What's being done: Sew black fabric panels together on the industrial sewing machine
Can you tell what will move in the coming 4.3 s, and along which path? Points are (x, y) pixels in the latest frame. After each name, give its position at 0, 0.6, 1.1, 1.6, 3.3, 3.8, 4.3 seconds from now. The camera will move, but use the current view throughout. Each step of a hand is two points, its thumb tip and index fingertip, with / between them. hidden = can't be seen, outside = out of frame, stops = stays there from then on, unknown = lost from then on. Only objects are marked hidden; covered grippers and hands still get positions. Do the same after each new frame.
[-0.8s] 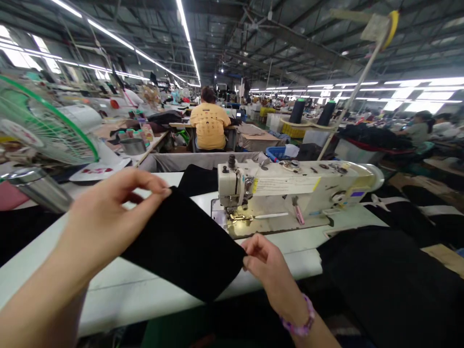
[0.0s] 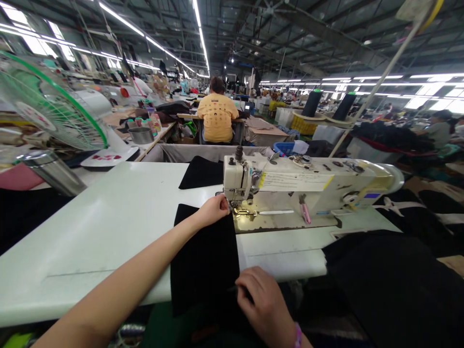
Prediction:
black fabric panel: (204, 256) (205, 251) (206, 223) (204, 199) (195, 191) (190, 182) (184, 174)
black fabric panel: hidden hidden hidden hidden hidden (401, 287) (420, 302)
left hand: (226, 212)/(226, 210) (228, 219)/(228, 214) (226, 257)/(236, 258) (226, 221)/(232, 225) (210, 197)/(209, 204) (212, 200)/(217, 199) (226, 196)/(223, 194)
right hand: (246, 285)/(236, 290) (244, 283)/(233, 283) (241, 256)/(230, 255) (254, 244)/(246, 238) unknown

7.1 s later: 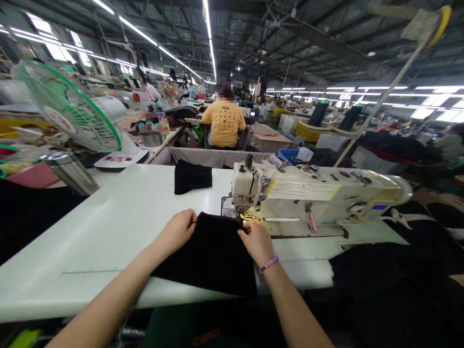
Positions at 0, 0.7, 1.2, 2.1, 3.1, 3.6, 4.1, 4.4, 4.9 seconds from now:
black fabric panel: (210, 253) (216, 265) (215, 264) (225, 248) (199, 235) (205, 275) (209, 261) (208, 255) (212, 223)
left hand: (193, 224)/(193, 224) (189, 230)/(188, 227) (183, 220)/(183, 222) (188, 225)/(171, 221) (182, 180)/(176, 177) (229, 220)/(227, 220) (235, 214)/(233, 212) (234, 214)/(234, 212) (234, 255)/(243, 260)
right hand: (241, 231)/(243, 233) (260, 238)/(261, 234) (268, 232)/(270, 228) (271, 225)/(269, 225) (248, 278)/(255, 280) (251, 294)/(243, 291) (251, 281)/(243, 286) (251, 283)/(242, 287) (246, 252)/(239, 255)

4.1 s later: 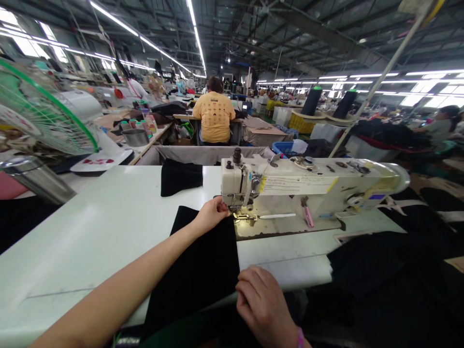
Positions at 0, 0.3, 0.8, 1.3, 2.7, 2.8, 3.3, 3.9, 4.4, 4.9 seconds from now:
black fabric panel: (181, 177) (181, 177) (181, 177) (181, 177) (105, 246) (95, 297) outside (147, 340) (152, 343) (152, 331)
black fabric panel: (197, 271) (195, 265) (199, 228) (198, 205) (181, 211) stops
left hand: (228, 214)/(225, 212) (226, 215)/(226, 212) (226, 261)/(236, 264) (224, 227)/(229, 231) (92, 234)/(114, 231) (86, 275)/(121, 259) (155, 299)/(164, 262) (135, 277)/(157, 252) (151, 254)/(159, 255) (141, 250)/(163, 250)
right hand: (245, 288)/(236, 294) (245, 291)/(235, 296) (239, 256)/(231, 259) (234, 228)/(230, 229) (202, 253)/(199, 235) (170, 255)/(183, 211) (159, 250)/(161, 243) (174, 252)/(174, 253) (171, 258)/(164, 260) (171, 256)/(174, 259)

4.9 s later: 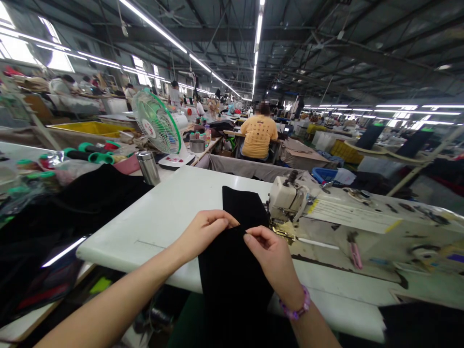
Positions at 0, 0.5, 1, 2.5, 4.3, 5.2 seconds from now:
black fabric panel: (233, 280) (236, 282) (216, 202) hidden hidden hidden
black fabric panel: hidden hidden hidden outside (252, 278) (262, 261)
left hand: (229, 224)/(238, 230) (240, 230)/(237, 234) (224, 155)/(218, 160) (290, 255)/(299, 239) unknown
right hand: (244, 236)/(243, 239) (246, 235)/(243, 239) (259, 242)/(250, 244) outside (288, 271)/(286, 279) (302, 246)/(300, 243)

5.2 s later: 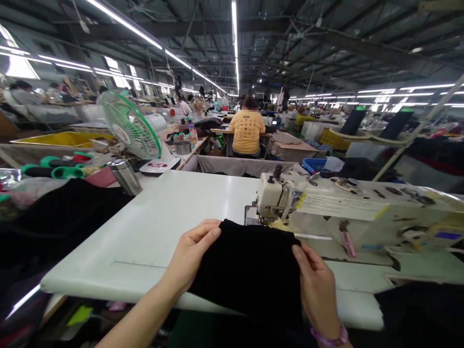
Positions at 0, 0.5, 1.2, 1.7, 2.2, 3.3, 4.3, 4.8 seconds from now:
black fabric panel: (250, 271) (250, 269) (258, 262) (263, 263) (248, 251) (246, 266) (244, 209) (236, 205)
left hand: (222, 232)/(226, 232) (220, 230)/(217, 225) (219, 227)/(207, 225) (217, 236)/(204, 228) (237, 191)/(228, 187) (260, 220)/(260, 216) (258, 237)/(264, 241) (256, 225)/(260, 219)
right hand: (292, 247)/(291, 242) (300, 247)/(299, 243) (301, 247)/(300, 243) (300, 240)/(301, 239) (282, 285)/(291, 297) (282, 301)/(271, 300) (374, 311)/(370, 298) unknown

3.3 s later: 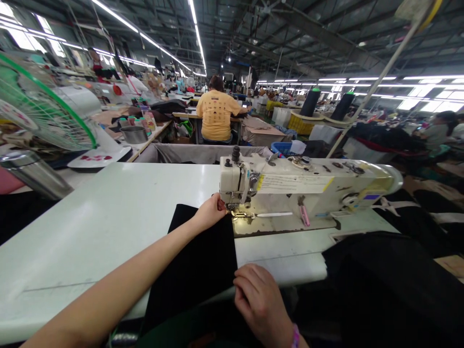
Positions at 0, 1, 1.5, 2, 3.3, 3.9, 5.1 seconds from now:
black fabric panel: (196, 266) (197, 203) (192, 197) (180, 195) stops
black fabric panel: hidden hidden hidden (314, 309) (135, 314) (217, 321) (216, 294)
left hand: (225, 210)/(224, 206) (221, 228)/(229, 230) (220, 216)/(226, 208) (236, 251)/(239, 231) (128, 203)/(131, 231) (200, 280)/(228, 209) unknown
right hand: (243, 286)/(232, 288) (319, 272)/(317, 262) unknown

